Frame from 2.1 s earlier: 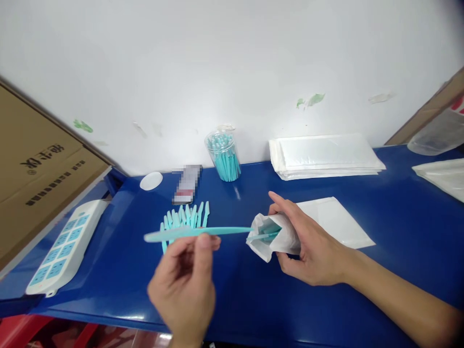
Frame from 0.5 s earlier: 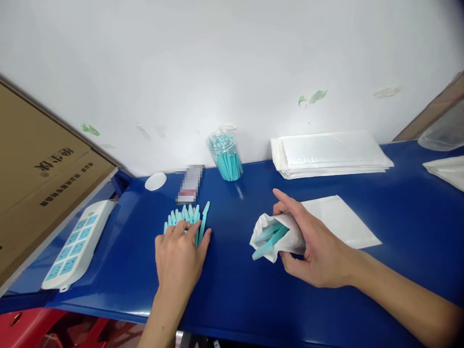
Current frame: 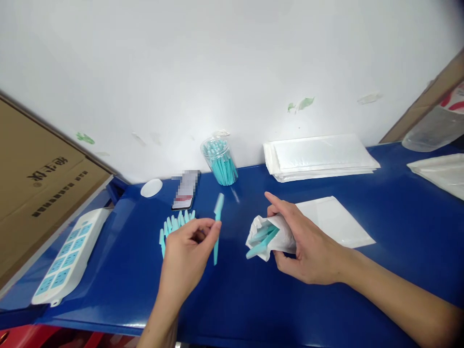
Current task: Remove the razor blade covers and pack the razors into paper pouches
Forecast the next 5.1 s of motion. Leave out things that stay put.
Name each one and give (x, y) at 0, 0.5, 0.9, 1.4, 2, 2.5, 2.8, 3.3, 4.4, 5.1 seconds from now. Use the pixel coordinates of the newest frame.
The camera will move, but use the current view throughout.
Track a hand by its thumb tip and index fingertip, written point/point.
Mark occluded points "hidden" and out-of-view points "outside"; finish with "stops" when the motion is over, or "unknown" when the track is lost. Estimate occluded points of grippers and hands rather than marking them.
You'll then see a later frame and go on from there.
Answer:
white padded pouch: (309, 227) (307, 229) (303, 212) (294, 229) (298, 228) (294, 229) (313, 182) (316, 154) (319, 148) (319, 148)
teal eyebrow razor: (217, 229) (254, 252) hidden hidden hidden hidden hidden hidden hidden hidden
left hand: (213, 224)/(212, 231) (259, 258)/(240, 222) (290, 187)/(260, 151) (238, 236)/(238, 226) (244, 243)/(238, 222) (256, 229)/(260, 222) (263, 154)/(270, 167) (282, 245)/(276, 221) (166, 252)/(160, 255) (201, 256)/(197, 248)
right hand: (279, 248)/(265, 194) (278, 246)/(273, 188) (257, 238)/(282, 156) (265, 254)/(258, 202) (266, 258)/(258, 211) (278, 239)/(287, 183) (322, 200)/(327, 148) (288, 177)/(289, 149) unknown

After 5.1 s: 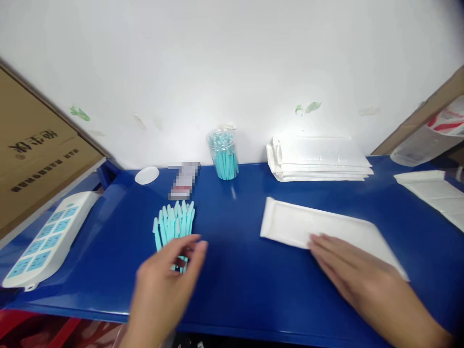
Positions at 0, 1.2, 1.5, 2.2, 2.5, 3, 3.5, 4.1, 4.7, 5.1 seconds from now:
white padded pouch: hidden (303, 225) (296, 223) (299, 224) (295, 223) (292, 225) (292, 224) (299, 224) (298, 223) (295, 226)
teal eyebrow razor: (157, 239) (157, 239) (157, 239) (202, 221) (261, 220) hidden hidden hidden hidden hidden
teal eyebrow razor: hidden hidden hidden hidden (160, 225) (146, 246) (257, 228) hidden hidden hidden
pair of teal eyebrow razors: hidden hidden hidden hidden hidden hidden (168, 234) (168, 234) (151, 235) (203, 215)
left hand: (200, 246)/(195, 238) (268, 244)/(268, 237) (162, 231)/(152, 240) (211, 224)/(204, 224) (216, 223)/(209, 210) (155, 232)/(147, 240) (247, 238)/(241, 219) (172, 225)/(163, 232) (156, 222)/(148, 228) (206, 216)/(201, 218)

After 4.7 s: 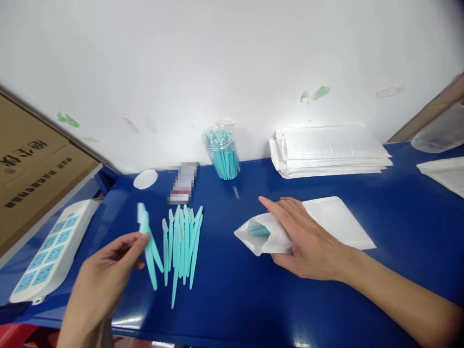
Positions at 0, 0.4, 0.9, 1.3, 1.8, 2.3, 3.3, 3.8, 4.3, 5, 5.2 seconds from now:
pair of teal eyebrow razors: (149, 246) (199, 228) (218, 233) (204, 223) (226, 236) (260, 235) hidden hidden hidden hidden hidden
teal eyebrow razor: (165, 251) (165, 251) (165, 251) (165, 251) (165, 251) (165, 251) (162, 244) hidden hidden (268, 240) hidden
left hand: (153, 232)/(147, 237) (202, 230)/(199, 230) (225, 239)/(225, 238) (207, 223)/(209, 225) (237, 240)/(233, 237) (241, 253)/(249, 242) (172, 225)/(162, 231) unknown
right hand: (278, 245)/(258, 200) (275, 248)/(264, 197) (273, 245)/(266, 193) (272, 246)/(269, 192) (271, 245)/(270, 191) (274, 245)/(264, 196) (276, 243)/(259, 200) (276, 242)/(260, 200) (279, 247)/(272, 194) (280, 248)/(275, 196) (277, 246)/(263, 200)

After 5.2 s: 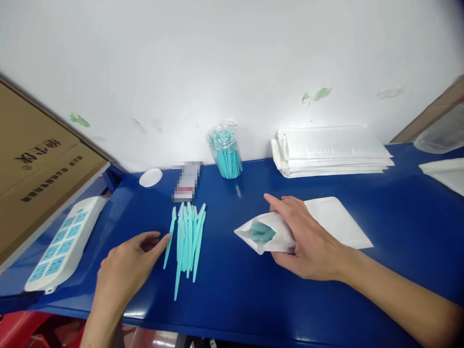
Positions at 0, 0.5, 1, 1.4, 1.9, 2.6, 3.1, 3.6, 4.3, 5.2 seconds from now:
teal eyebrow razor: (170, 238) (159, 240) (185, 239) (225, 237) (262, 235) hidden hidden hidden hidden hidden
teal eyebrow razor: (178, 263) (178, 263) (178, 263) (178, 263) (178, 263) (165, 255) (267, 235) hidden hidden hidden
teal eyebrow razor: hidden hidden hidden hidden hidden hidden (184, 244) (180, 244) (259, 242) hidden

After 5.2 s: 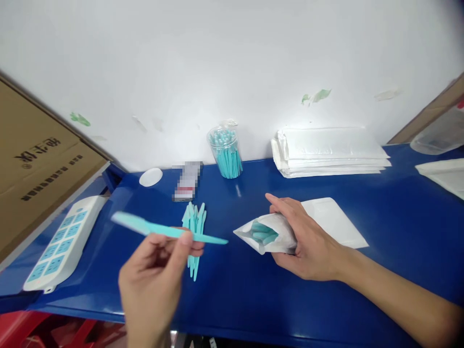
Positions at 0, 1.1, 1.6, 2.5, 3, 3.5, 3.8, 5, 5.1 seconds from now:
white padded pouch: (303, 226) (338, 123) (328, 140) stops
white padded pouch: (447, 177) (447, 177) (447, 177) (338, 249) (307, 234) (306, 225) (313, 226) (330, 218) (345, 209)
teal eyebrow razor: hidden hidden hidden (186, 239) (186, 239) (186, 239) (207, 230) (291, 213) hidden
left hand: (188, 230)/(183, 234) (305, 121)/(300, 103) (200, 219)/(196, 203) (263, 233)/(267, 224) (279, 249)/(280, 248) (194, 229)/(187, 228) (212, 228)/(207, 228) (216, 225)/(206, 231) (215, 226)/(207, 234)
right hand: (277, 244)/(266, 196) (330, 143)/(322, 121) (355, 156)/(376, 121) (288, 256)/(284, 204) (274, 239)/(261, 197) (273, 241)/(253, 208) (276, 241)/(257, 206) (291, 225)/(316, 166) (299, 222)/(334, 158)

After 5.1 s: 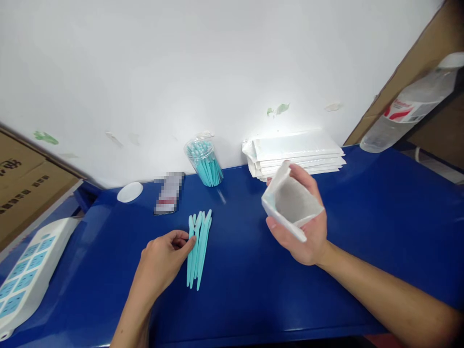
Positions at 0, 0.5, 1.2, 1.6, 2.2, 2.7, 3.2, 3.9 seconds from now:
white padded pouch: (294, 207) (273, 226) (279, 221) (270, 214) (275, 222) (286, 229) (286, 226) (291, 228)
teal eyebrow razor: (190, 249) (133, 245) (250, 223) (244, 223) (234, 229) (242, 248) (246, 243) hidden
left hand: (198, 235)/(191, 245) (154, 236)/(138, 234) (244, 231)/(246, 209) (233, 213)/(240, 202) (228, 241)/(231, 231) (236, 248)/(241, 253) (239, 253)/(246, 259) (192, 234)/(186, 244)
right hand: (265, 222)/(285, 165) (252, 251)/(239, 192) (244, 248)/(264, 175) (245, 242)/(276, 165) (261, 242)/(251, 183) (266, 255)/(238, 210) (261, 253)/(237, 208) (254, 254)/(231, 211)

